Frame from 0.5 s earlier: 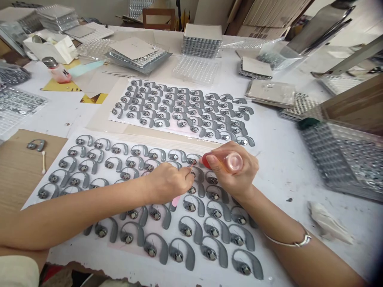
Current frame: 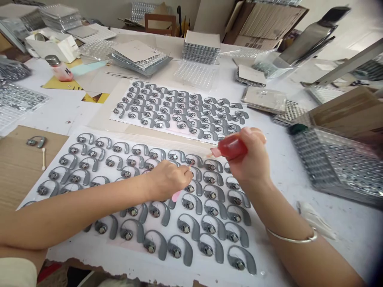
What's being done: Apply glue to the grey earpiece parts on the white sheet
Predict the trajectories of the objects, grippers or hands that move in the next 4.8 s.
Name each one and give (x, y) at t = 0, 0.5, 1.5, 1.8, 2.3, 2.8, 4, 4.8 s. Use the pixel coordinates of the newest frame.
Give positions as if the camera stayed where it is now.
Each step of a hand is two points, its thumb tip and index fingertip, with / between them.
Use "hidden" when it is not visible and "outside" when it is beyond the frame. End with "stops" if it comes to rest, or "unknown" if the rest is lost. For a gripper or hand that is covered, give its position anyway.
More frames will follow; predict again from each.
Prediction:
red glue squeeze bottle: (237, 145) (216, 148) (227, 166) (225, 166) (223, 167) stops
pink tweezers: (179, 191) (179, 190) (177, 186) (176, 187) (177, 187) (176, 187) (176, 173) (174, 163)
left hand: (175, 175)/(181, 177) (178, 176)/(183, 177) (176, 174)/(182, 173) (178, 173)/(181, 175) (177, 172)/(180, 175) (179, 172)/(178, 176) (181, 169)/(186, 171) (181, 165)/(187, 167)
right hand: (233, 133)/(234, 145) (218, 129)/(219, 141) (215, 161)/(219, 157) (213, 162)/(217, 157) (210, 162)/(215, 160) (210, 161)/(213, 162) (214, 162)/(214, 166) (212, 164)/(212, 165)

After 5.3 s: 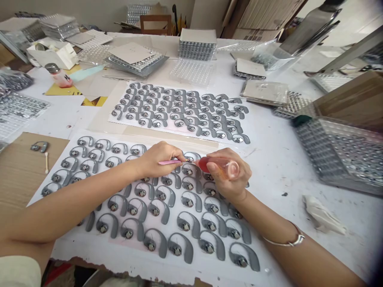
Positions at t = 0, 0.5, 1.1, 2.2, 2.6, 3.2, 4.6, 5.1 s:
red glue squeeze bottle: (218, 167) (222, 166) (296, 149) (248, 160) (243, 161) (243, 163) (246, 162) (254, 167)
pink tweezers: (172, 162) (172, 162) (171, 164) (203, 201) (202, 201) (203, 201) (202, 200) (200, 196)
left hand: (179, 164)/(185, 165) (180, 164)/(186, 165) (182, 165)/(186, 164) (204, 181)/(205, 183) (205, 182)/(204, 184) (207, 182)/(205, 184) (204, 183)/(204, 183) (198, 180)/(202, 180)
right hand: (208, 162)/(207, 161) (215, 158)/(214, 161) (302, 136)/(291, 140) (232, 154)/(235, 163) (227, 155)/(229, 161) (227, 156)/(229, 162) (230, 156)/(232, 163) (238, 160)/(238, 163)

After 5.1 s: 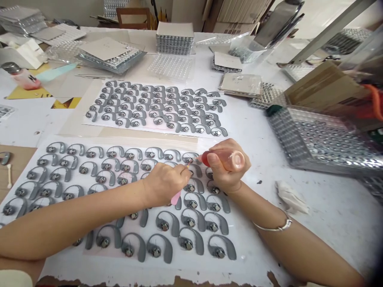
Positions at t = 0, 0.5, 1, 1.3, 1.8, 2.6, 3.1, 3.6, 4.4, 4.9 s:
red glue squeeze bottle: (223, 159) (220, 158) (217, 161) (218, 161) (220, 162) (219, 162) (217, 163) (216, 164) (257, 145) (239, 176)
pink tweezers: (179, 192) (179, 193) (178, 191) (175, 183) (176, 169) (173, 163) (171, 159) (171, 159) (171, 162) (172, 199)
left hand: (176, 177)/(180, 177) (175, 177)/(182, 178) (177, 176)/(180, 177) (178, 173)/(183, 173) (180, 168)/(186, 169) (182, 164)/(185, 166) (181, 161)/(183, 163) (182, 162)/(183, 163) (182, 164)/(184, 165) (177, 188)/(184, 187)
right hand: (208, 153)/(209, 156) (205, 152)/(207, 158) (201, 154)/(206, 158) (202, 155)/(205, 160) (204, 156)/(207, 161) (204, 156)/(206, 161) (202, 158)/(206, 162) (202, 158)/(204, 163) (250, 134)/(238, 152) (224, 169)/(224, 166)

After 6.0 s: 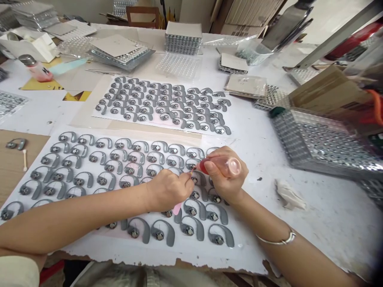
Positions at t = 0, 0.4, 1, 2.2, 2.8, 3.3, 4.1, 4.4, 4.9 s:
red glue squeeze bottle: (220, 166) (220, 166) (221, 165) (225, 167) (222, 169) (223, 170) (222, 173) stops
pink tweezers: (181, 202) (181, 202) (181, 202) (181, 202) (181, 201) (179, 195) (177, 185) (177, 179) (176, 173)
left hand: (185, 182)/(184, 185) (186, 182)/(186, 184) (187, 182)/(186, 185) (185, 182)/(185, 184) (186, 181)/(186, 183) (183, 180)/(183, 180) (181, 177)/(186, 178) (183, 175)/(187, 176) (184, 173)/(187, 175)

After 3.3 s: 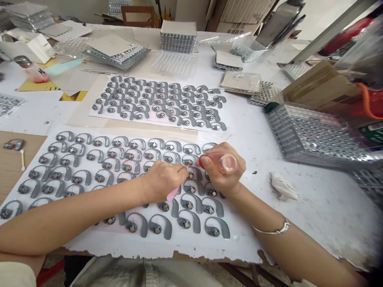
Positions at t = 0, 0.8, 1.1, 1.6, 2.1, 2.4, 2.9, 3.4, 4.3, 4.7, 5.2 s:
red glue squeeze bottle: (217, 163) (216, 166) (216, 166) (215, 167) (215, 168) (215, 168) (273, 163) (228, 175) (215, 175) stops
pink tweezers: (175, 190) (174, 180) (174, 174) (172, 168) (172, 168) (172, 168) (166, 170) (171, 210) (175, 216) stops
left hand: (180, 175)/(180, 175) (177, 172)/(183, 173) (179, 170)/(184, 171) (181, 168)/(183, 170) (180, 168)/(183, 169) (181, 168)/(184, 169) (180, 171)/(183, 171) (178, 192)/(182, 192) (179, 195)/(181, 195) (178, 195)/(180, 195) (176, 194)/(179, 196)
right hand: (202, 157)/(205, 161) (198, 161)/(204, 164) (200, 161)/(204, 164) (200, 162)/(203, 165) (200, 162)/(203, 165) (199, 163)/(202, 166) (275, 148)/(256, 162) (212, 168)/(213, 173) (201, 170)/(203, 174) stops

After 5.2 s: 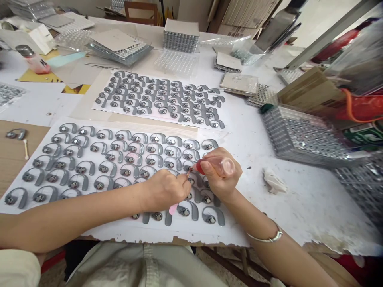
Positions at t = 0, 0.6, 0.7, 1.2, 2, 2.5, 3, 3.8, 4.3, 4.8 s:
pink tweezers: (176, 203) (176, 204) (176, 203) (175, 201) (174, 201) (174, 200) (173, 197) (174, 178) (172, 167) (170, 163)
left hand: (177, 184)/(180, 187) (178, 184)/(180, 187) (179, 184)/(180, 187) (175, 183)/(181, 185) (178, 181)/(181, 183) (177, 181)/(181, 183) (175, 181)/(177, 183) (179, 176)/(184, 177) (179, 171)/(183, 174) (181, 168)/(183, 171)

